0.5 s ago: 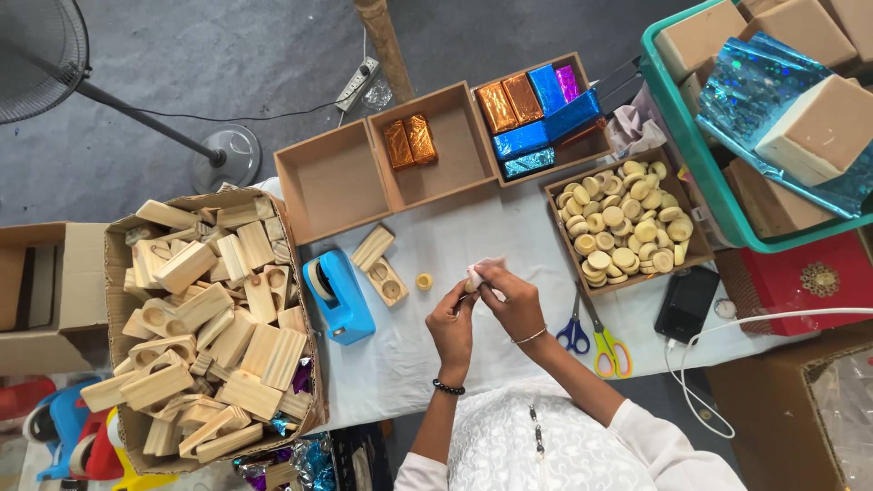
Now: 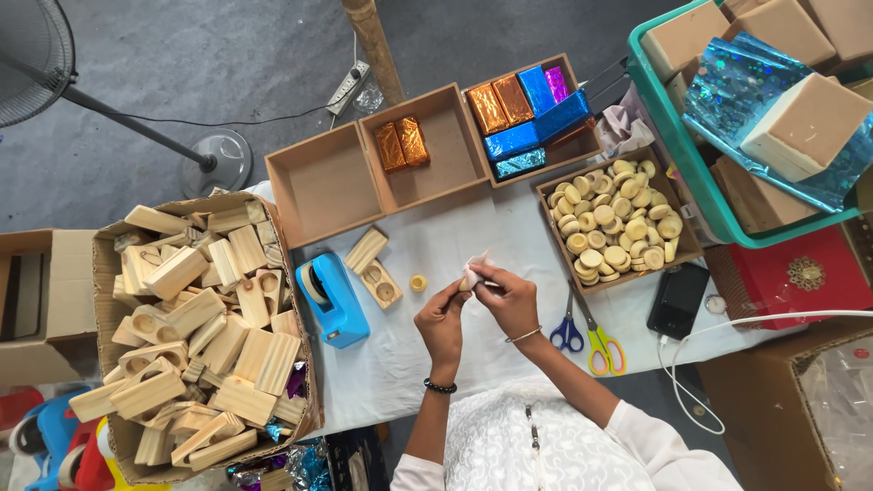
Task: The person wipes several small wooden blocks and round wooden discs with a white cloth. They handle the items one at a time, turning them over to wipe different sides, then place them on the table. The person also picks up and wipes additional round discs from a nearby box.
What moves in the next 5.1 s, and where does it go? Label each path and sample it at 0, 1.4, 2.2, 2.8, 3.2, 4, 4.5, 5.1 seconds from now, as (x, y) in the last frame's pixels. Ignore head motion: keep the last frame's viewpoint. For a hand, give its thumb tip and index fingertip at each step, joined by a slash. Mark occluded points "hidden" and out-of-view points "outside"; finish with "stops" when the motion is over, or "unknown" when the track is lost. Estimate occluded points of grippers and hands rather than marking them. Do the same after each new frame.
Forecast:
white cloth: (476, 269) (479, 281) (477, 276) (483, 306) (495, 270) (484, 301) (480, 267) (463, 280)
round wooden disc: (465, 284) (467, 286) (467, 286) (424, 302) (421, 294) stops
round wooden disc: hidden hidden hidden hidden hidden hidden (453, 277) (471, 288)
left hand: (466, 291)/(460, 279) (470, 293)/(464, 280) (469, 294)/(462, 283) (422, 303)/(412, 298) (508, 250)/(507, 241) (585, 242)/(590, 236) (455, 283)/(447, 275) (473, 296)/(468, 289)
right hand: (478, 285)/(475, 266) (477, 286)/(476, 265) (479, 286)/(478, 271) (487, 292)/(485, 287) (483, 301)/(482, 302) (486, 305)/(482, 304) (495, 272)/(491, 260) (483, 290)/(476, 270)

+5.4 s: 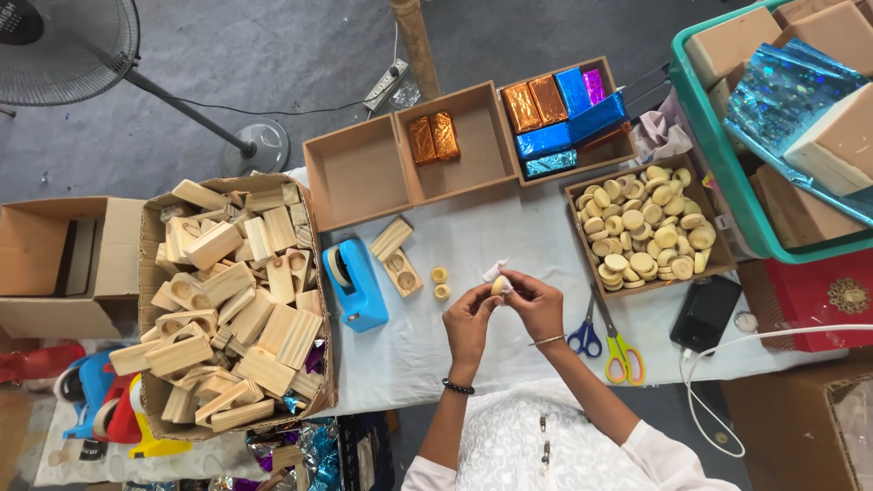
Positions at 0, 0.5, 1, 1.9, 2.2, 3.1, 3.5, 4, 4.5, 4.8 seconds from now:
white cloth: (496, 274) (512, 269) (516, 264) (552, 270) (603, 260) (531, 282) (509, 277) (518, 279) (534, 270) (523, 287)
round wooden disc: (442, 292) (442, 292) (442, 292) (442, 292) (443, 289) (513, 280) (514, 281) (515, 279) (510, 280) (540, 277)
round wooden disc: (499, 285) (498, 289) (501, 289) (581, 268) (621, 266) hidden hidden hidden hidden hidden
left hand: (498, 295)/(493, 285) (499, 296)/(494, 288) (500, 296)/(494, 287) (468, 293)/(460, 285) (452, 295)/(435, 283) (510, 288)/(510, 280) (512, 291)/(507, 283) (514, 288)/(508, 275) (512, 290)/(507, 279) (504, 281)/(502, 278)
right hand: (505, 287)/(505, 270) (505, 293)/(503, 275) (504, 291)/(501, 271) (580, 272)/(580, 269) (618, 272)/(619, 271) (537, 283)/(535, 268) (521, 286)/(519, 268) (523, 283)/(522, 268) (517, 287)/(516, 269) (547, 285)/(542, 278)

